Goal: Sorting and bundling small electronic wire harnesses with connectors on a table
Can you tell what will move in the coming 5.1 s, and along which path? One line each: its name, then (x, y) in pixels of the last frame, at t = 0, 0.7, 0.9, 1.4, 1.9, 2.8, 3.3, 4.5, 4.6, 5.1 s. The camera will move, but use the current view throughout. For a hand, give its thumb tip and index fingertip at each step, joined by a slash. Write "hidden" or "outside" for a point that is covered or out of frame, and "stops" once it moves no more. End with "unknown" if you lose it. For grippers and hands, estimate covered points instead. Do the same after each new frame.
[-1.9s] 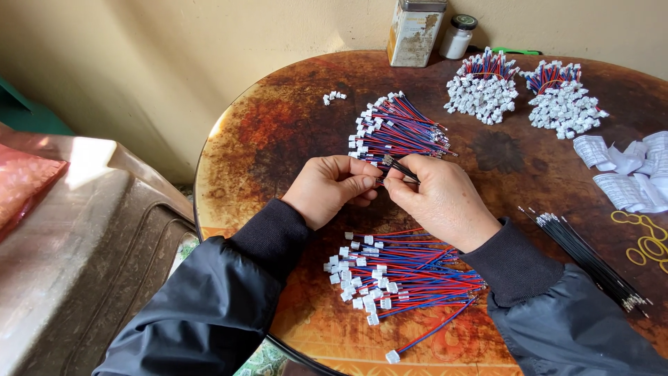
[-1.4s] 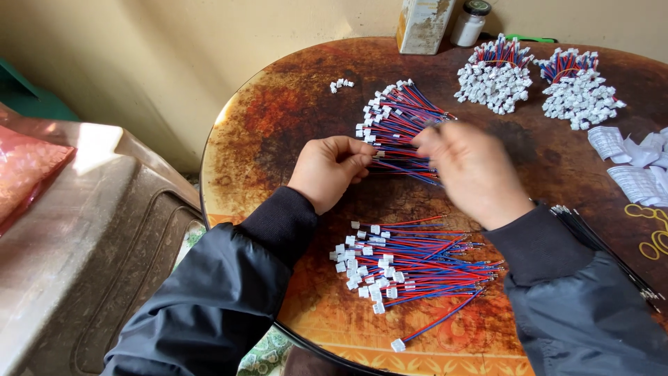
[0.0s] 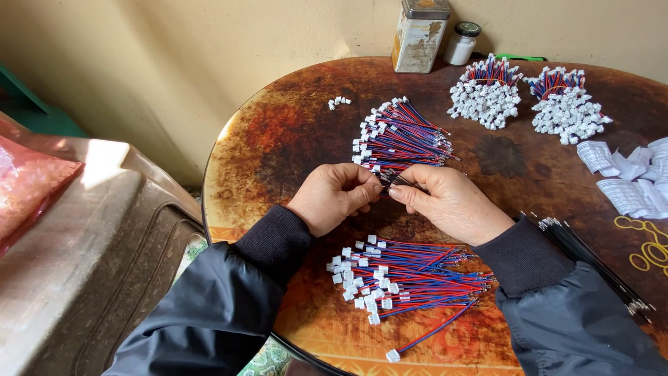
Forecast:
small bunch of black wires: (403, 182) (408, 180) (408, 180) (400, 183) (464, 128) (410, 184) (401, 182) (413, 173) (410, 172) (406, 171)
red-blue wire harness with white connector: (384, 188) (384, 190) (384, 190) (380, 189) (406, 188) hidden hidden hidden hidden hidden
red-blue wire harness with white connector: hidden hidden hidden hidden hidden (418, 213) (413, 221) (395, 196) (391, 193) (389, 188)
left hand: (378, 189)/(379, 191) (373, 179)/(379, 183) (374, 180)/(380, 183) (377, 179)/(379, 184) (376, 205)/(380, 187) (384, 192)/(381, 184) (382, 185)/(379, 184) (370, 181)/(372, 169) stops
right hand: (393, 190)/(393, 195) (393, 181)/(391, 184) (393, 181)/(392, 185) (382, 184)/(385, 185) (455, 133)/(447, 146) (399, 194)/(406, 205) (393, 192)/(402, 209) (393, 174)/(394, 181) stops

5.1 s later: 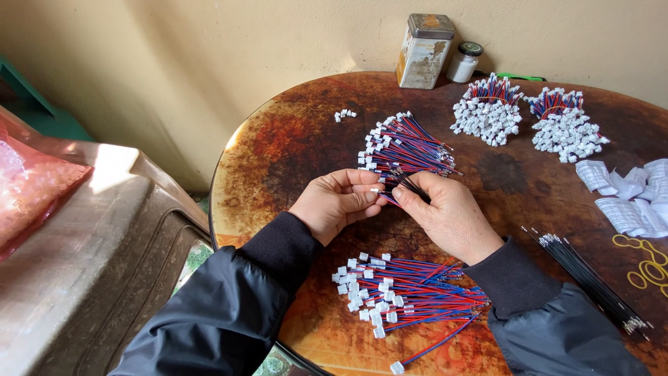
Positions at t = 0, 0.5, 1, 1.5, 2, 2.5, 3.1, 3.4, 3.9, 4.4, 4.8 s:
small bunch of black wires: (412, 187) (405, 193) (466, 144) (433, 155) (402, 188) (396, 194) (409, 191) (409, 191) (412, 191) (413, 192) (407, 196)
red-blue wire harness with white connector: hidden hidden hidden hidden (402, 210) (395, 211) (391, 208) (386, 200) stops
left hand: (380, 196)/(378, 181) (383, 202)/(381, 188) (377, 207)/(382, 183) (399, 262)/(397, 256) (382, 199)/(382, 190) (387, 198)/(384, 194) (380, 193)/(383, 191) (375, 191)/(381, 190) (374, 193)/(377, 187) stops
right hand: (398, 187)/(397, 195) (393, 198)/(394, 203) (455, 149)/(445, 151) (437, 163)/(433, 171) (407, 199)/(402, 204) (400, 202)/(397, 208) (395, 197)/(392, 201) (395, 196)/(392, 201) (399, 201)/(399, 203) stops

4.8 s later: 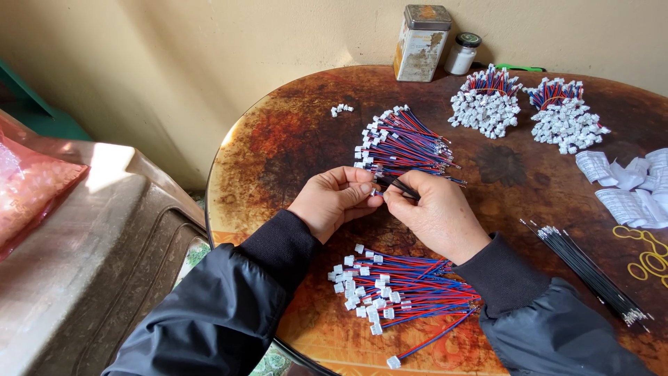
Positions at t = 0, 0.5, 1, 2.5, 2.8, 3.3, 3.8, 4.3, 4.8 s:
small bunch of black wires: (403, 188) (400, 190) (448, 141) (427, 173) (399, 152) (394, 179) (393, 180) (405, 179) (413, 179)
red-blue wire harness with white connector: (381, 194) (379, 196) (398, 213) hidden hidden hidden hidden hidden hidden
red-blue wire harness with white connector: hidden hidden hidden (405, 222) (412, 215) (399, 207) (402, 209) (396, 206) (399, 203)
left hand: (371, 185)/(370, 179) (376, 187)/(375, 180) (369, 215)/(376, 202) (369, 209)/(371, 200) (378, 186)/(377, 185) (376, 180)/(373, 179) (376, 183)/(374, 184) (368, 181)/(373, 173) (372, 186)/(373, 178)
right hand: (391, 194)/(391, 198) (387, 195)/(385, 198) (441, 145)/(438, 178) (416, 179)/(420, 179) (403, 161)/(408, 169) (402, 183)/(396, 188) (400, 184)/(394, 188) (393, 181)/(388, 183) (399, 179)/(395, 182)

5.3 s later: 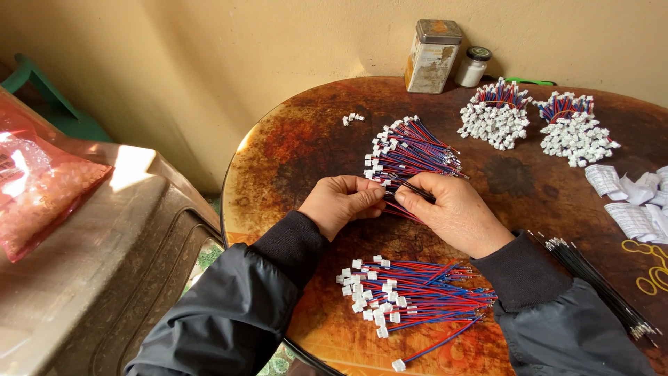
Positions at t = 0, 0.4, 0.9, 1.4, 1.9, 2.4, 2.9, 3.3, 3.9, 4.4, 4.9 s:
small bunch of black wires: (416, 190) (415, 191) (413, 189) (409, 194) (405, 194) (498, 129) (448, 151) (434, 168) (412, 166) (412, 177) (411, 172)
red-blue wire harness with white connector: (403, 212) (402, 213) (400, 205) (392, 200) (388, 199) (413, 208) hidden hidden hidden hidden hidden
red-blue wire harness with white connector: (443, 343) (443, 343) (443, 343) (443, 343) (443, 343) (443, 343) (453, 342) (462, 339) (427, 134) (428, 204) (424, 202)
left hand: (385, 194)/(382, 193) (385, 192)/(383, 189) (381, 193)/(379, 180) (386, 198)/(382, 183) (386, 199)/(382, 186) (370, 195)/(376, 175) (407, 367)/(399, 349) (385, 277)/(386, 275) (383, 136)/(390, 135) (396, 181)/(393, 180) (398, 179)/(396, 178)
right hand: (403, 194)/(398, 194) (401, 192)/(396, 192) (403, 193)/(399, 194) (398, 194)/(397, 197) (395, 197)/(394, 200) (486, 135)/(475, 142) (449, 160)/(449, 167) (431, 175)/(433, 188) (414, 175)/(406, 171) (417, 183)/(411, 181) (413, 175)/(408, 180)

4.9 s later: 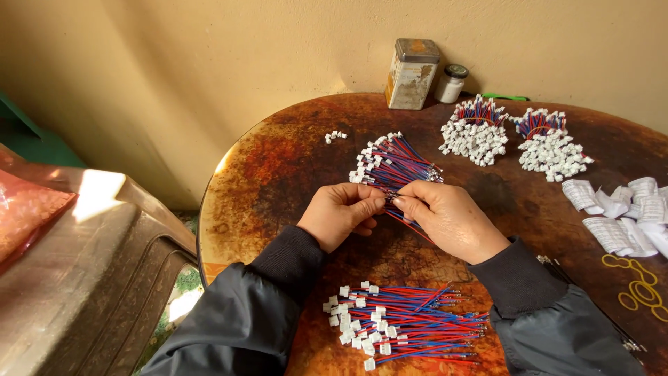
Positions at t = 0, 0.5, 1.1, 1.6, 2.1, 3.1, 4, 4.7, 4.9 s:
small bunch of black wires: (398, 195) (410, 196) (405, 201) (406, 200) (397, 203) (413, 184) (406, 205) stops
red-blue wire harness with white connector: (411, 226) (391, 211) (384, 206) (383, 206) (378, 206) hidden hidden hidden hidden
red-blue wire harness with white connector: hidden hidden hidden hidden hidden (396, 301) (393, 223) (391, 218) (387, 216)
left hand: (384, 202)/(382, 200) (374, 196)/(378, 195) (371, 196)/(375, 195) (371, 195)/(375, 195) (374, 199)/(377, 199) (348, 311)/(353, 295) (384, 212)/(381, 207) (371, 206)/(377, 204) (371, 208)/(376, 204)
right hand: (400, 199)/(395, 203) (397, 199)/(398, 201) (393, 202)/(393, 201) (393, 200)/(395, 201) (385, 205)/(385, 203) (412, 189)/(419, 200) (400, 208)/(398, 209) stops

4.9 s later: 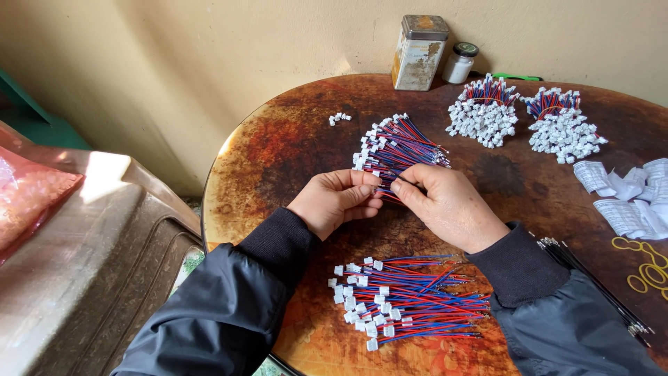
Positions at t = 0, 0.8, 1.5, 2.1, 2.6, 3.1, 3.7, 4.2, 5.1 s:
small bunch of black wires: (409, 183) (409, 183) (400, 187) (429, 138) (410, 161) (393, 188) (403, 191) stops
red-blue wire harness with white connector: (389, 194) (385, 192) (380, 194) (398, 205) (398, 205) hidden hidden hidden hidden
red-blue wire harness with white connector: hidden hidden hidden hidden (416, 266) (406, 216) (381, 197) stops
left hand: (373, 187)/(378, 184) (374, 187)/(379, 182) (373, 191)/(379, 186) (379, 258)/(382, 235) (378, 258)/(379, 254) (369, 195)/(374, 188) (376, 194)/(375, 189) (370, 192)/(370, 182) (373, 195)/(370, 183)
right hand: (398, 184)/(396, 188) (394, 187)/(392, 186) (385, 189)/(387, 185) (428, 149)/(426, 163) (412, 166)/(411, 175) (395, 189)/(392, 193) (391, 195)/(386, 194) (391, 194)/(388, 194) (391, 189)/(391, 197)

